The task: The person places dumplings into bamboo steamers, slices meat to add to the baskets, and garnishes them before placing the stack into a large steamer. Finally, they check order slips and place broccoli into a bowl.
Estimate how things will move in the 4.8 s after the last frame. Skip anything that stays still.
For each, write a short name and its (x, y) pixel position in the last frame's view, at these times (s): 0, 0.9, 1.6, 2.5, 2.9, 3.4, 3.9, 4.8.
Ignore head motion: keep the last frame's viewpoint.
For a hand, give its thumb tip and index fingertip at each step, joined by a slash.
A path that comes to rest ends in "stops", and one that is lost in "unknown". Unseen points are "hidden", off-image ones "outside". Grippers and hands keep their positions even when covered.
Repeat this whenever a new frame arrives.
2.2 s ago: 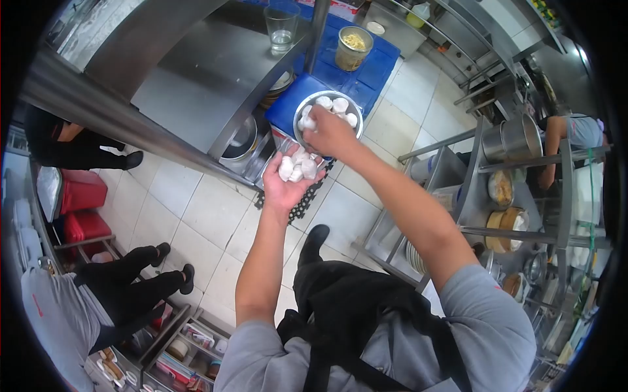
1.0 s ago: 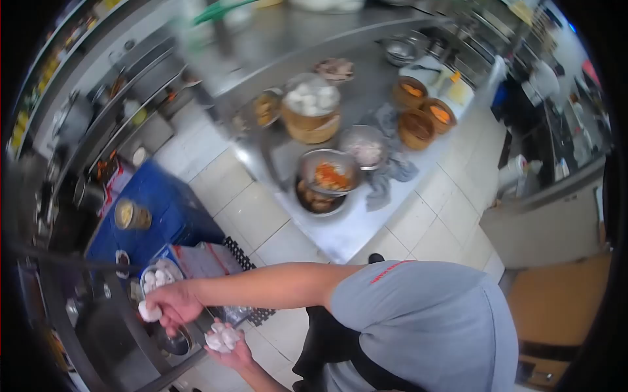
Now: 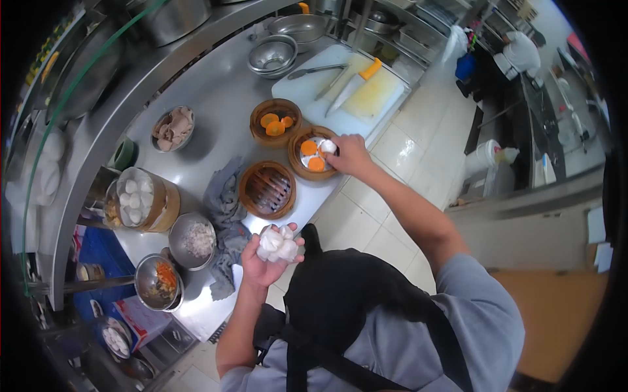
handful of white dumplings: (278, 244) (338, 170) (331, 190) (340, 204) (329, 192) (328, 160) (284, 144) (280, 131)
white dumpling: (328, 147) hidden (309, 144) stops
white dumpling: hidden (316, 132) hidden hidden hidden hidden (328, 148) (328, 148)
white dumpling: hidden hidden hidden hidden hidden (310, 133) (262, 116) (265, 114)
left hand: (252, 235)/(275, 229) (313, 157)/(330, 150) (300, 177)/(324, 163) (306, 198)/(332, 186) (308, 182)/(317, 167) (317, 145)/(318, 139) (284, 141)/(273, 138) (279, 119)/(272, 109)
right hand: (326, 156)/(334, 147) (324, 139)/(313, 136) (341, 187)/(324, 183) (317, 168)/(321, 155) (343, 173)/(320, 174) (319, 131)/(314, 132) (272, 114)/(268, 109) (297, 122)/(288, 117)

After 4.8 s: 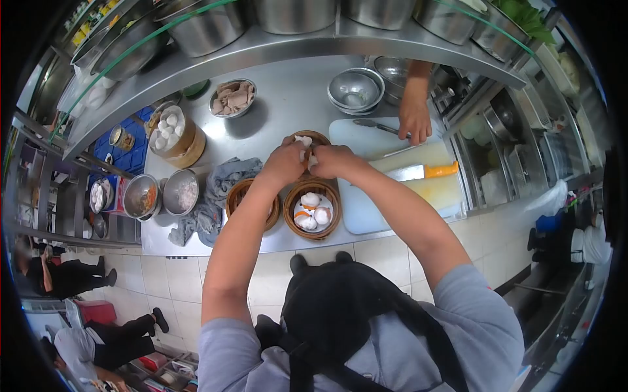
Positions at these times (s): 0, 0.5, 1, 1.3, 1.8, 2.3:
dark bamboo steamer basket: (245, 201) (245, 201) (245, 201) (223, 213) hidden hidden
left hand: (302, 159)/(304, 145) (262, 170)/(260, 157) (218, 222)/(216, 214) (203, 208)/(200, 201) unknown
right hand: (316, 173)/(318, 161) (331, 171)/(332, 162) (370, 263)/(369, 262) (309, 280)/(308, 259) unknown

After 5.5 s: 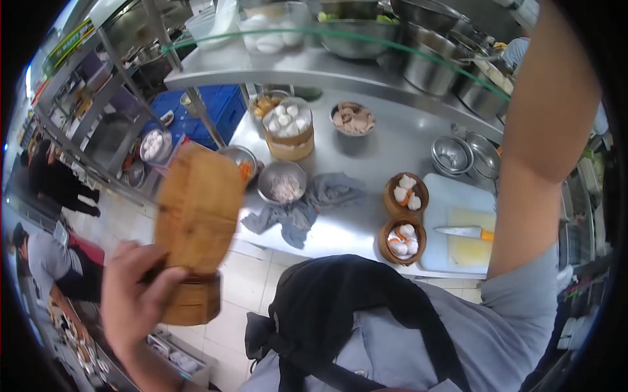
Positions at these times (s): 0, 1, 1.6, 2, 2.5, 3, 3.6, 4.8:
bamboo steamer basket: (188, 292) (305, 270) (310, 215) (305, 221) (331, 239) (347, 235) (351, 239) (351, 239)
bamboo steamer basket: (199, 208) (351, 226) (362, 193) (367, 187) stops
small white plate: hidden hidden hidden hidden hidden hidden (439, 246) (386, 144)
left hand: (204, 283)/(187, 267) (313, 259)/(300, 270) (326, 246)/(312, 242) (345, 242)/(338, 233) (383, 253)/(374, 244) (404, 243)/(396, 230) (446, 234)/(440, 233) (375, 179)/(364, 175)

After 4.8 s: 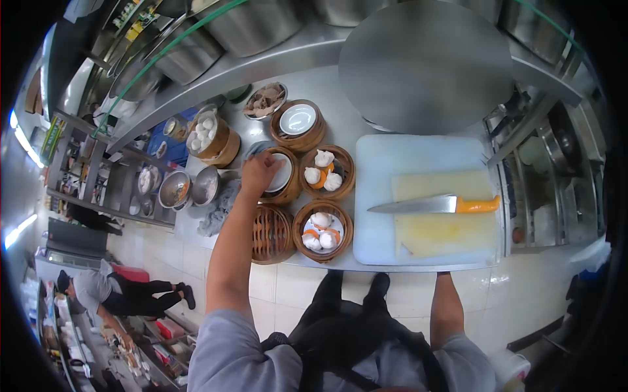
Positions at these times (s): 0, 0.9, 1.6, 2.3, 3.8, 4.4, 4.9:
small white plate: (276, 171) (226, 193) (210, 241) hidden (248, 195) (274, 171) (274, 171)
small white plate: hidden (389, 299) (265, 232) stops
left hand: (282, 166)/(270, 165) (209, 194)/(211, 191) (194, 233)/(194, 233) (387, 286)/(386, 286) (232, 193)/(229, 186) (187, 155)/(181, 147) (152, 183)/(152, 181)
right hand: (432, 248)/(431, 246) (399, 304)/(395, 307) (262, 233)/(277, 236) unknown

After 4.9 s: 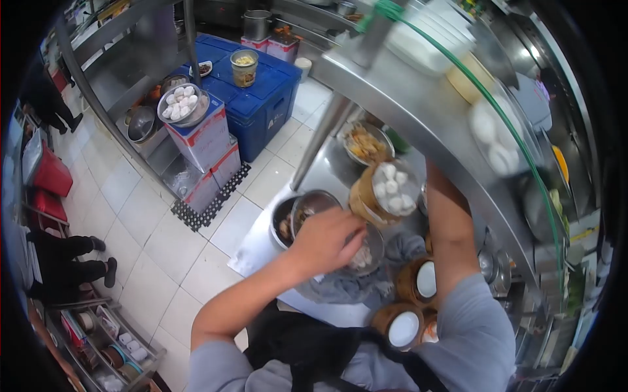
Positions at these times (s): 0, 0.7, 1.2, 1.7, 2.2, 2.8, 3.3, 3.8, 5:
steel pot: hidden hidden (448, 305) (470, 342) (487, 360) (499, 348) (487, 335) (357, 232) (340, 155)
piece of brown meat: hidden hidden (424, 297) (441, 324) (456, 308) stops
piece of brown meat: hidden hidden hidden hidden (505, 317) (473, 303) stops
piece of brown meat: hidden hidden hidden hidden (476, 357) (478, 340) (475, 323) (471, 304) (471, 304)
left hand: (361, 235)/(361, 228) (326, 220)/(330, 212) (450, 331)/(486, 318) (468, 351)/(486, 343) (511, 332)/(519, 324) (487, 351)/(496, 348) (473, 326)/(477, 314) (301, 261)/(297, 232) (278, 122)/(282, 118)
right hand: (426, 120)/(423, 119) (466, 163)/(462, 158) (486, 326)/(482, 333) (492, 360)/(488, 365) (495, 377)/(490, 381) (504, 363)/(501, 365) (507, 345)/(505, 348) (422, 252)/(416, 247) (405, 343)/(404, 342)

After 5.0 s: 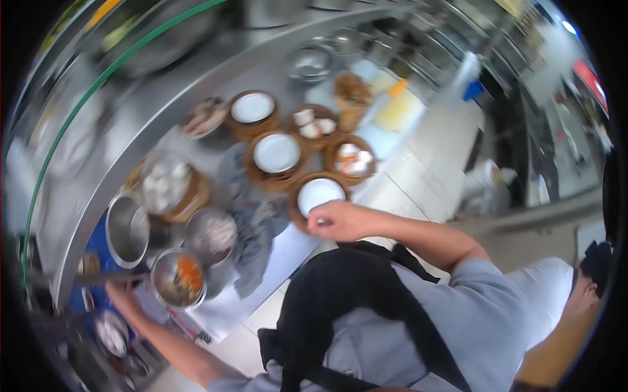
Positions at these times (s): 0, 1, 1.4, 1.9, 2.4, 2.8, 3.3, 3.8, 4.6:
piece of brown meat: (350, 115) (367, 109) (386, 95) (390, 104) (393, 103) (395, 104) (392, 106) (337, 123) (279, 146)
knife with yellow handle: (385, 101) (427, 111) (442, 116) (413, 121) (442, 129) (439, 101) (422, 85) stops
left hand: (111, 279)/(110, 270) (378, 98)/(371, 100) (393, 105)/(386, 102) (391, 120)/(389, 119) (389, 115)/(385, 115) (385, 106)/(382, 95) (387, 111)/(380, 102) (331, 134)/(321, 121) (261, 167)/(259, 161)
right hand: (316, 234)/(317, 232) (444, 125)/(438, 120) (451, 132)/(448, 127) (441, 138)/(437, 132) (469, 137)/(463, 132) (453, 103)/(450, 103) (414, 90)/(410, 90) (339, 107)/(330, 114) (294, 135)/(296, 133)

